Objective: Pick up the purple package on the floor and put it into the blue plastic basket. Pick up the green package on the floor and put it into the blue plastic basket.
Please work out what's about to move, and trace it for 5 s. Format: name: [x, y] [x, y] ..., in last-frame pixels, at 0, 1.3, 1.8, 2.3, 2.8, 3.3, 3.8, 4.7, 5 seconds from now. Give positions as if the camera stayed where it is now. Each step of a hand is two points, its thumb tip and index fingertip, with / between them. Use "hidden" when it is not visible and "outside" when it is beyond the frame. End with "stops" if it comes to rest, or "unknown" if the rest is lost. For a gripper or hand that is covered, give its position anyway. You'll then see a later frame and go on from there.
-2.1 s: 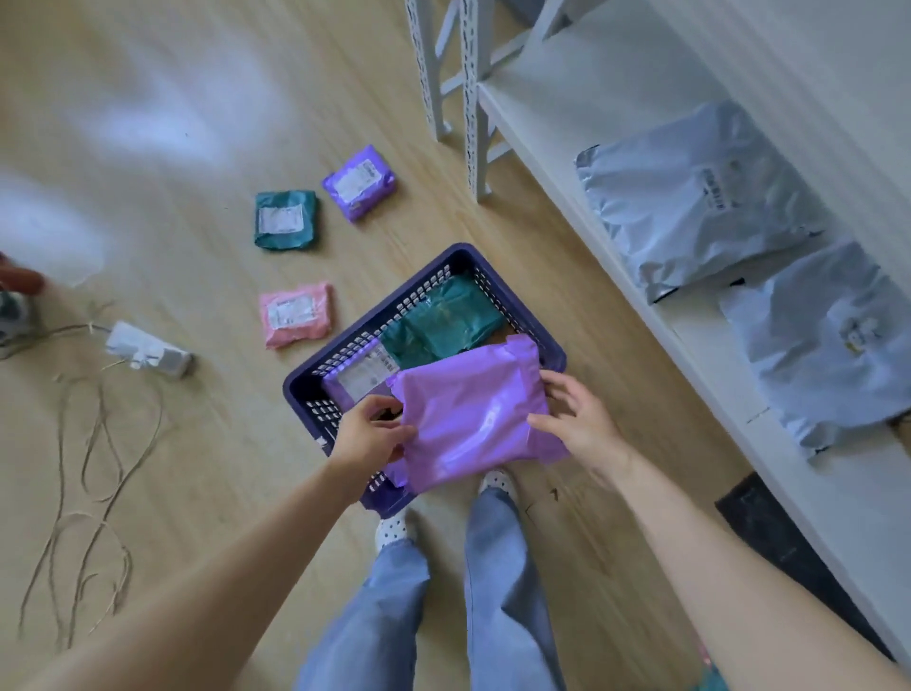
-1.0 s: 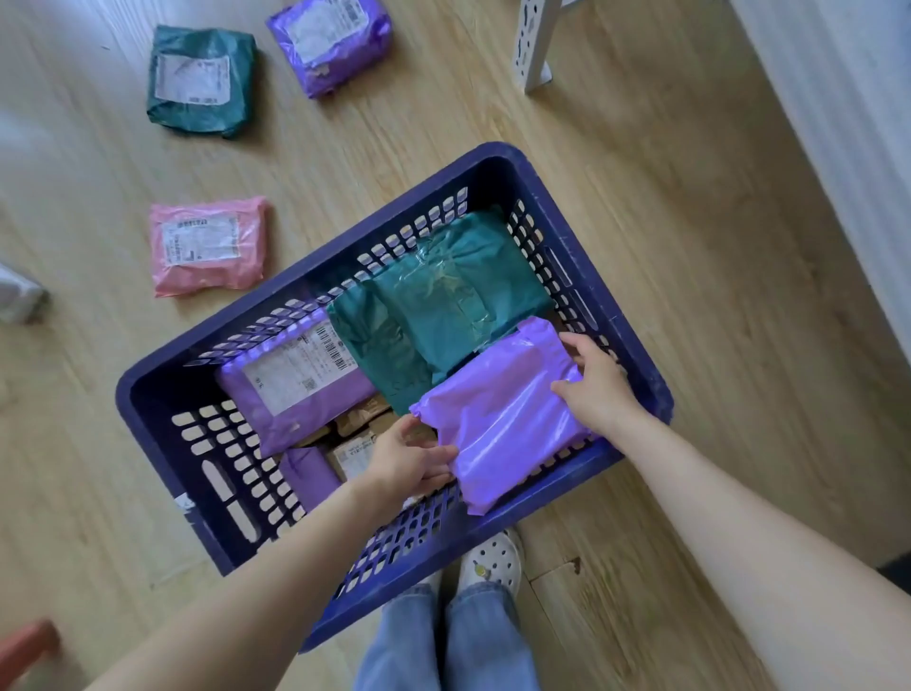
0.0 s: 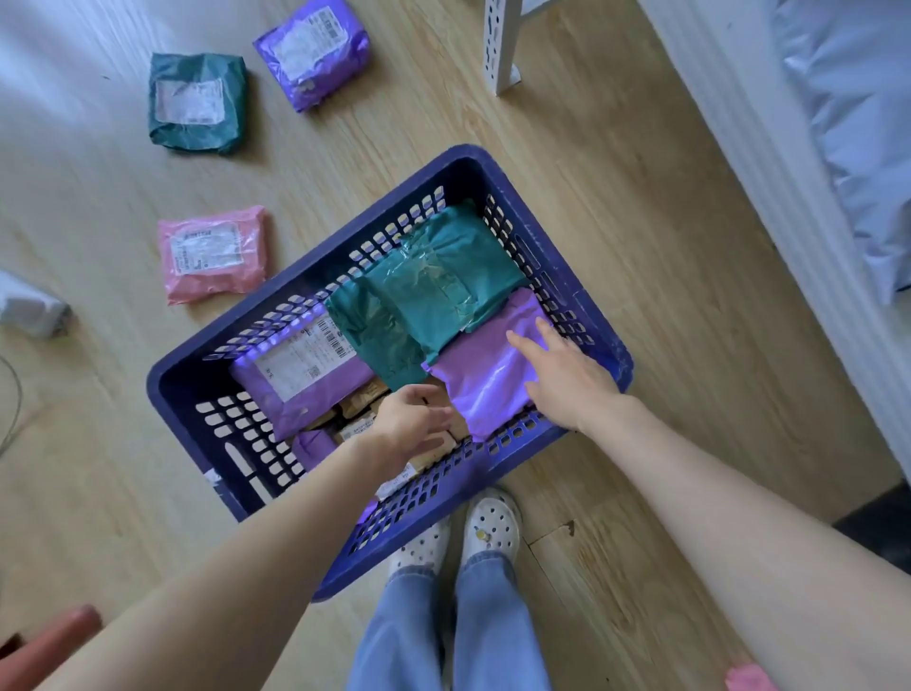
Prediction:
left hand: [450, 415]/[443, 394] outside outside outside outside outside outside unknown
right hand: [539, 374]/[511, 323] outside outside outside outside outside outside unknown

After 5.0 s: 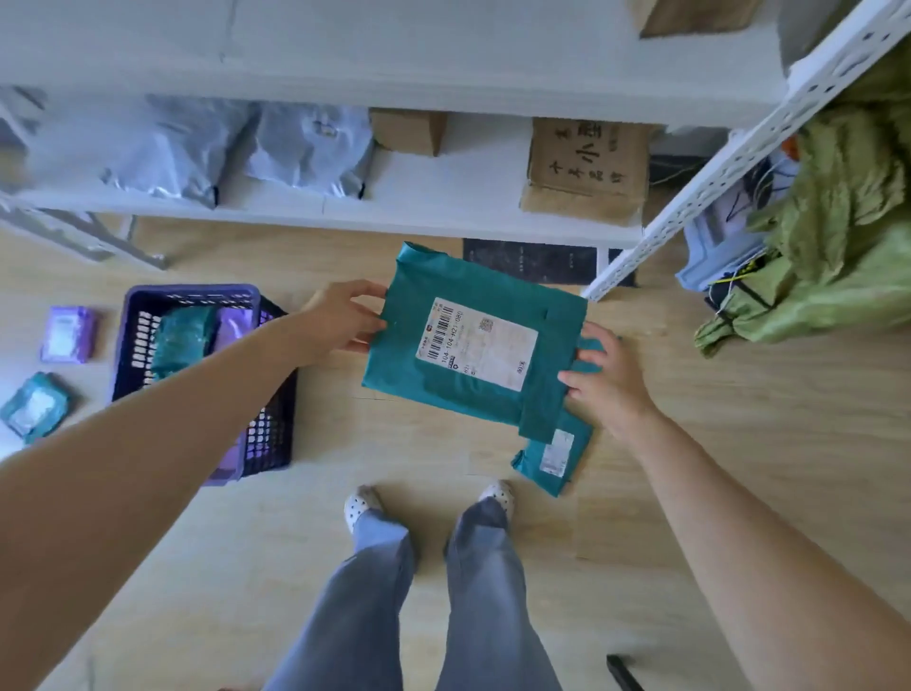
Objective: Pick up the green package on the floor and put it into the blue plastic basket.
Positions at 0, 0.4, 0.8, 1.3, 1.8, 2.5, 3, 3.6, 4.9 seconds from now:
green package with white label: [475, 343] [198, 366] outside outside [87, 400] [195, 419] [220, 425] [226, 425] [47, 421]
left hand: [381, 329]/[394, 301] [95, 395]/[102, 358] outside outside [70, 460]/[66, 458] [214, 445]/[178, 439] [240, 453]/[212, 439] [238, 450]/[213, 421] [86, 350]/[73, 296]
right hand: [560, 377]/[575, 325] [324, 357]/[324, 290] [132, 346]/[103, 289] [41, 326]/[9, 302] [126, 352]/[108, 334] [221, 400]/[195, 391] [246, 399]/[218, 400] [245, 401]/[210, 408] [135, 332]/[146, 280]

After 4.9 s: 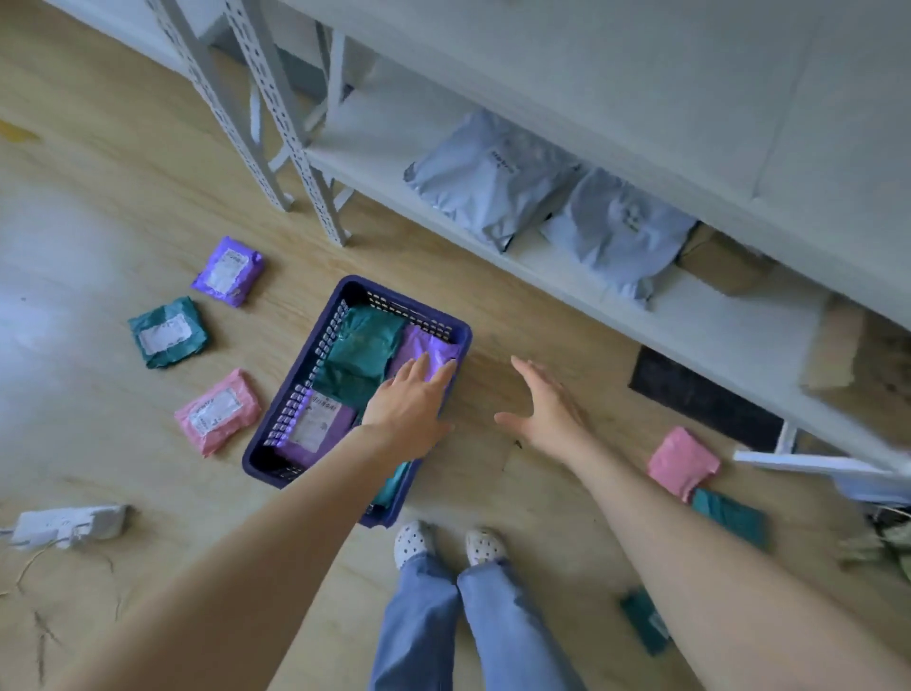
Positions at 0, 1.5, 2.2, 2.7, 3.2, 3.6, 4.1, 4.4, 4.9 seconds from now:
green package with white label: [648, 621] [648, 621] [648, 621] [654, 597] [661, 598] [743, 636] outside outside [803, 585]
left hand: [452, 419]/[453, 349] [834, 643]/[857, 670] [674, 582]/[703, 621] [655, 578]/[693, 620] [658, 579]/[697, 618] [737, 621]/[794, 641] outside outside [772, 653]/[818, 500]
right hand: [496, 413]/[514, 355] outside [660, 613]/[677, 623] [634, 591]/[665, 623] [638, 596]/[678, 616] [720, 657]/[766, 665] outside outside [810, 679]/[865, 528]

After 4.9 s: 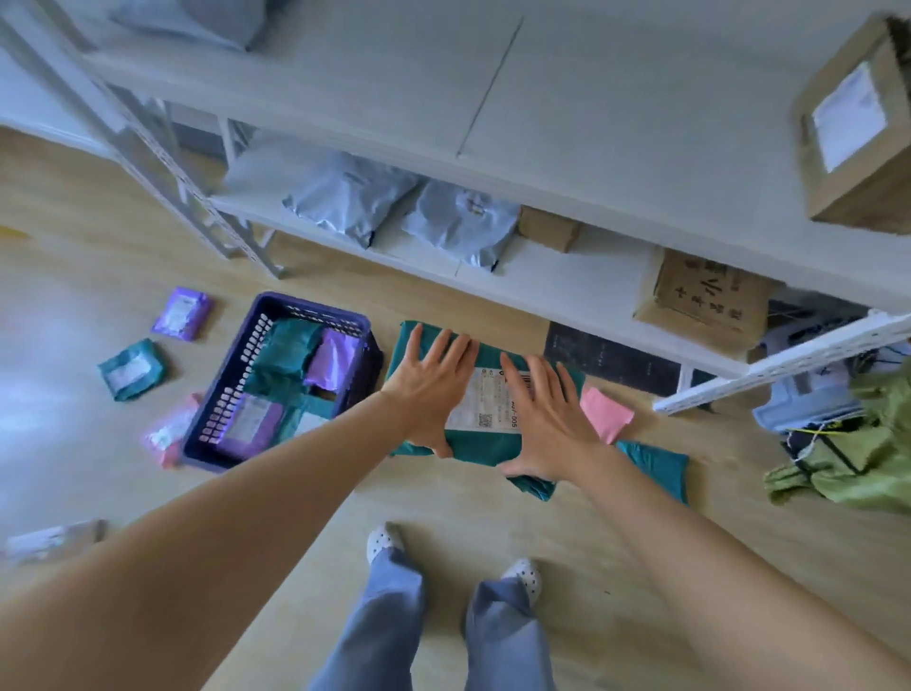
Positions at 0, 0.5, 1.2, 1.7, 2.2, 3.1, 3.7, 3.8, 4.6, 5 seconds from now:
green package with white label: [481, 402] [249, 378] [199, 359] [267, 402] [296, 430] stops
left hand: [457, 451]/[475, 337] [252, 436]/[216, 326] [223, 376]/[156, 349] [284, 413]/[239, 397] [314, 440]/[273, 428] [266, 409]/[228, 380] [235, 326]/[222, 255] [253, 323]/[246, 245] [651, 428]/[689, 372] [737, 455]/[764, 414]
right hand: [488, 466]/[506, 349] [289, 426]/[245, 319] [242, 365]/[172, 335] [298, 397]/[247, 387] [324, 423]/[276, 418] [279, 396]/[248, 364] [257, 323]/[263, 273] [278, 314]/[292, 261] [695, 452]/[727, 413] [774, 489]/[811, 466]

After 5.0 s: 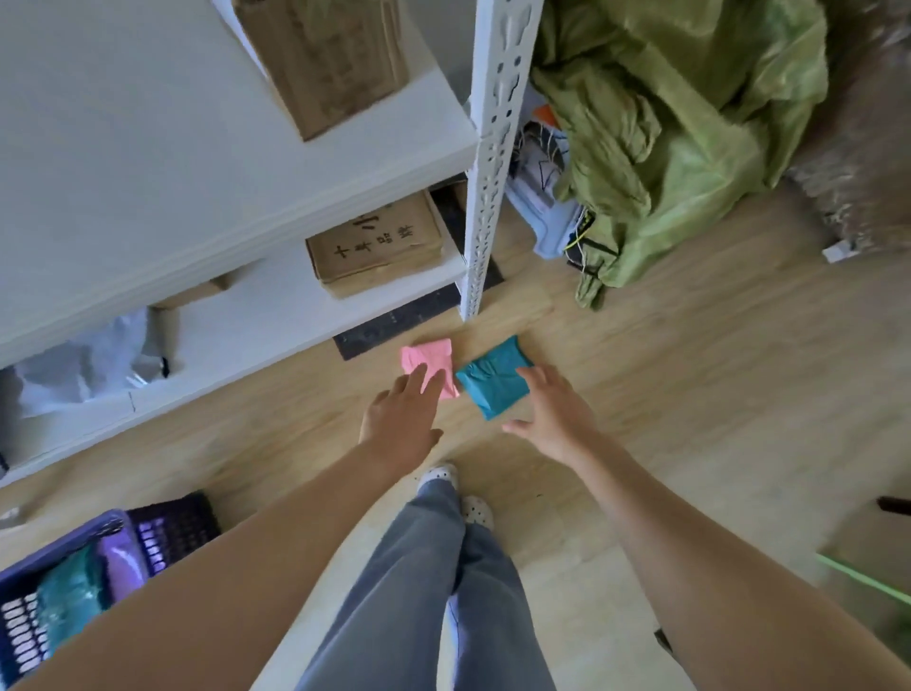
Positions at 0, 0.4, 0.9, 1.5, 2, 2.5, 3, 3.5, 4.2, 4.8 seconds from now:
plain green taped package: [495, 376] [495, 376] [495, 376] [498, 370] [498, 371] [498, 361] [478, 381] [354, 503] outside outside
left hand: [444, 424]/[441, 360] [499, 378]/[490, 343] [516, 372]/[502, 351] [493, 391]/[479, 381] [484, 396]/[476, 383] [474, 390]/[466, 374] [416, 403]/[404, 381] [276, 550]/[262, 523] outside outside
right hand: [499, 420]/[520, 362] [524, 367]/[541, 330] [528, 369]/[534, 346] [517, 371]/[523, 351] [521, 370]/[525, 354] [540, 360]/[532, 341] [542, 380]/[534, 360] [459, 466]/[410, 438] outside outside

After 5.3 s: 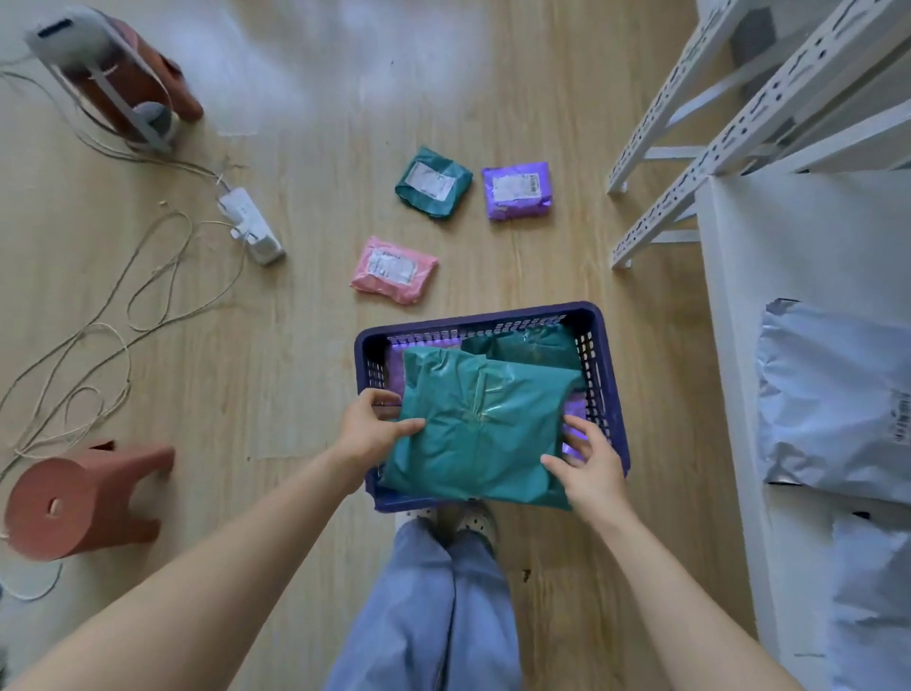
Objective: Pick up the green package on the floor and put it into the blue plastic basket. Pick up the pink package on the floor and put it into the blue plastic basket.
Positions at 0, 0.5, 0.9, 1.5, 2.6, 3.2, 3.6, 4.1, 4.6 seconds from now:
plain green taped package: [481, 426] [460, 388] [446, 384] [429, 378] [419, 371] [419, 371] [419, 371] hidden hidden
left hand: [425, 422]/[400, 402] [421, 392]/[409, 381] [409, 385]/[397, 375] [425, 403]/[437, 370] [541, 539]/[579, 470] outside outside outside outside
right hand: [543, 460]/[557, 420] [501, 401]/[514, 378] [484, 392]/[491, 376] [464, 381]/[471, 366] [606, 592]/[642, 550] outside outside outside outside

